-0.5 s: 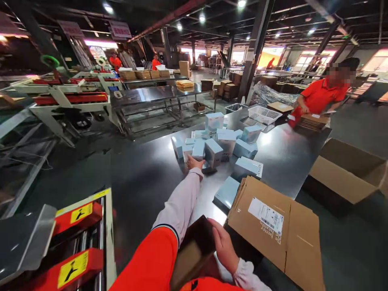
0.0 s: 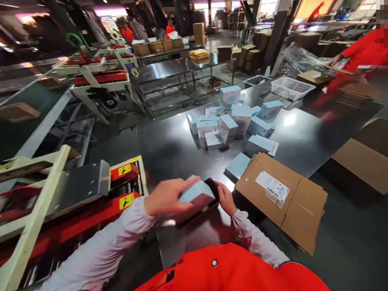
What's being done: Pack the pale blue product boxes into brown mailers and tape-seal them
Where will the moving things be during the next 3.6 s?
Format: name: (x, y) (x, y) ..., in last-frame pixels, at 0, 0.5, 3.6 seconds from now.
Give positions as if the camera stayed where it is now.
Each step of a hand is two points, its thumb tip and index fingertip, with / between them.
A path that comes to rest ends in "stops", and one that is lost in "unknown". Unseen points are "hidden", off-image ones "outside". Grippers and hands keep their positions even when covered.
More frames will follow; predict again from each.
brown cardboard mailer: (200, 207) (188, 206) hidden
brown cardboard mailer: (282, 196) (282, 196) (190, 244)
pale blue product box: (196, 195) (190, 207) hidden
left hand: (191, 202)/(196, 175) (190, 228)/(185, 225) (189, 207)/(188, 215)
right hand: (217, 186)/(210, 182) (199, 213)/(198, 201) (197, 259)/(196, 252)

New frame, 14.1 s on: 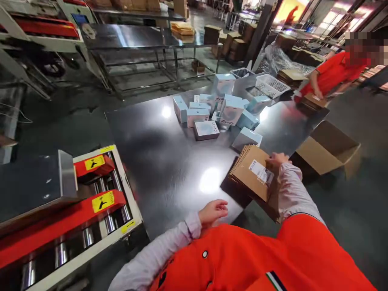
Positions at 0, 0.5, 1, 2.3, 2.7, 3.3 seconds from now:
brown cardboard mailer: (256, 174) (221, 207) (183, 246) (172, 255) (195, 219) (213, 190)
right hand: (267, 153)/(270, 157) (233, 182)/(229, 173) (193, 220)/(189, 213) (195, 182)/(198, 189) unknown

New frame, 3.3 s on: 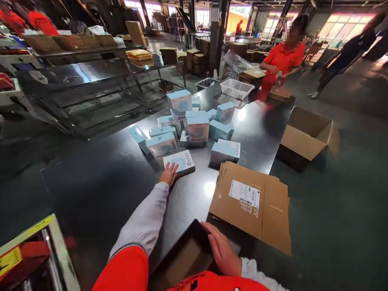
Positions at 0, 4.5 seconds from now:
pale blue product box: (226, 153) (234, 140)
left hand: (178, 168)/(177, 168) (222, 147)/(205, 142)
right hand: (208, 239)/(199, 227) (246, 156)/(242, 155)

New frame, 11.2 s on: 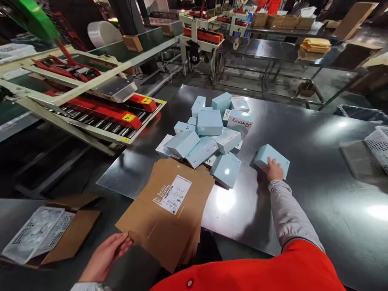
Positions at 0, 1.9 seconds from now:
brown cardboard mailer: (165, 210) (119, 170)
left hand: (133, 234)/(127, 237) (114, 141)/(130, 138)
right hand: (264, 166)/(268, 158) (91, 151)/(103, 146)

